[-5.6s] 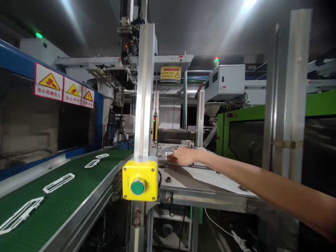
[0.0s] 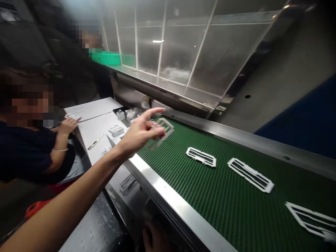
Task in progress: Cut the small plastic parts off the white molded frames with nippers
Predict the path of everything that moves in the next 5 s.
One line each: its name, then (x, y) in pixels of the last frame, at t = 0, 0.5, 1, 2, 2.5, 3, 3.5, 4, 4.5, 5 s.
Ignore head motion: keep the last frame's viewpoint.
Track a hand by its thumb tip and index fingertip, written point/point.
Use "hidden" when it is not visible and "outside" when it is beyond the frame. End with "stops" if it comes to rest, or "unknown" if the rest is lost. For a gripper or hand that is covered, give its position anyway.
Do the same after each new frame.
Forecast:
white molded plastic frame: (160, 133) outside outside outside outside outside outside outside outside outside
nippers with cream handles: hidden (133, 180) (132, 221) outside outside outside outside outside outside outside
left hand: (163, 131)/(164, 114) outside outside/(94, 251) unknown
right hand: (137, 229)/(137, 216) (123, 189)/(124, 184) (130, 216)/(129, 218) outside outside outside outside outside outside outside

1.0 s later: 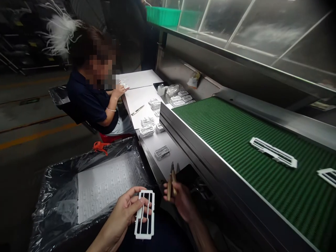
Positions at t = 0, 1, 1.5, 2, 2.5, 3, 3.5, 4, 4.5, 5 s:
white molded plastic frame: (145, 214) (147, 248) outside outside outside outside (147, 251) (153, 246) (152, 226) (149, 236)
nippers with cream handles: (171, 183) (152, 213) (154, 221) (177, 242) (171, 250) (171, 247) (174, 245) (176, 223) (186, 219) (179, 232)
right hand: (172, 179)/(167, 180) (152, 238)/(146, 225) (156, 246)/(149, 232) outside/(177, 232) outside/(172, 227) outside outside (161, 235)/(168, 229) (172, 224)/(172, 212) (190, 246)/(182, 227)

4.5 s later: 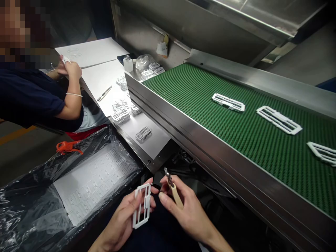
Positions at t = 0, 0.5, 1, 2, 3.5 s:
white molded plastic frame: (142, 206) (140, 217) (140, 217) (140, 204) (232, 81)
white molded plastic frame: (228, 102) (228, 102) (228, 102) (228, 102) (282, 69)
nippers with cream handles: (173, 188) (169, 199) (171, 200) (171, 188) hidden
left hand: (142, 193)/(152, 182) (141, 188)/(158, 207) (142, 188)/(160, 211) (137, 179)/(152, 177) (228, 84)/(234, 83)
right hand: (161, 196)/(159, 186) (179, 206)/(171, 194) (183, 206)/(179, 203) (163, 192)/(169, 196) unknown

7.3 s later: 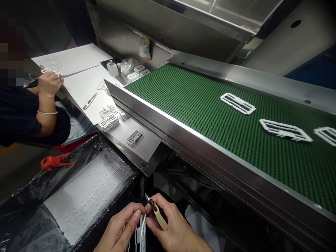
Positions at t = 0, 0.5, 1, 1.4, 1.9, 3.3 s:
white molded plastic frame: (139, 237) hidden hidden hidden hidden (130, 241)
white molded plastic frame: (143, 235) (143, 237) (144, 241) (144, 241) (141, 242) (140, 239)
nippers with cream handles: (156, 211) (156, 209) (156, 213) (156, 214) (155, 216) (165, 220)
left hand: (143, 211)/(146, 218) (137, 221)/(145, 225) (137, 223)/(147, 225) (137, 222)/(146, 227) (138, 221)/(144, 224) (144, 206)/(138, 223)
right hand: (149, 223)/(150, 217) (148, 218)/(148, 214) (149, 223)/(149, 218) (149, 223)/(149, 217) (145, 228)/(146, 218) (186, 231)/(163, 209)

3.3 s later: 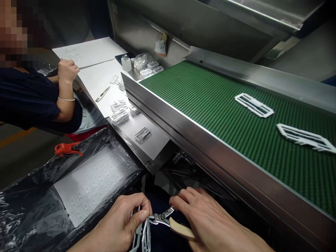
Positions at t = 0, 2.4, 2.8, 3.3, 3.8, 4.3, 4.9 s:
white molded plastic frame: (136, 237) hidden hidden hidden (128, 239) hidden hidden
white molded plastic frame: (146, 237) (149, 240) (148, 235) (146, 237) (146, 238) (149, 247) (153, 251)
nippers with cream handles: (172, 222) (161, 226) (161, 228) (161, 221) (173, 226) (173, 232) (176, 234)
left hand: (152, 204)/(145, 220) (148, 247)/(151, 237) outside/(162, 223) (146, 228)/(154, 224) (147, 216)/(145, 228) (147, 219)/(148, 230) (153, 223)/(153, 234)
right hand: (194, 236)/(170, 210) (152, 236)/(151, 227) (154, 235)/(152, 225) (151, 232)/(151, 221) (198, 243)/(172, 212) outside/(174, 216) outside/(178, 219)

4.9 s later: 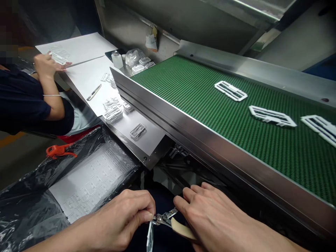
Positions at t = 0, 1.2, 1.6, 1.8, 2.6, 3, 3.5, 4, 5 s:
white molded plastic frame: hidden (131, 225) (133, 219) (133, 221) (132, 221) (135, 220) (136, 221) (138, 218) (140, 219)
white molded plastic frame: (150, 238) (152, 229) (151, 221) (152, 223) (151, 223) (154, 223) (155, 223) (156, 219) (158, 221)
nippers with cream handles: (173, 221) (174, 214) (176, 205) (175, 207) (174, 202) (175, 203) (175, 202) (177, 197) (180, 202)
left hand: (149, 213)/(150, 223) (157, 236)/(157, 205) (149, 214)/(160, 196) (148, 216)/(163, 202) (147, 214)/(161, 206) (151, 212)/(164, 203) (151, 213)/(164, 203) (152, 209)/(165, 200) (155, 211)/(167, 203)
right hand: (197, 241)/(174, 208) (192, 224)/(194, 227) (184, 217)/(175, 207) (193, 220)/(174, 200) (191, 208)/(187, 207) (192, 212)/(180, 202) (192, 208)/(187, 206) (189, 208)/(180, 199) (197, 210)/(193, 206)

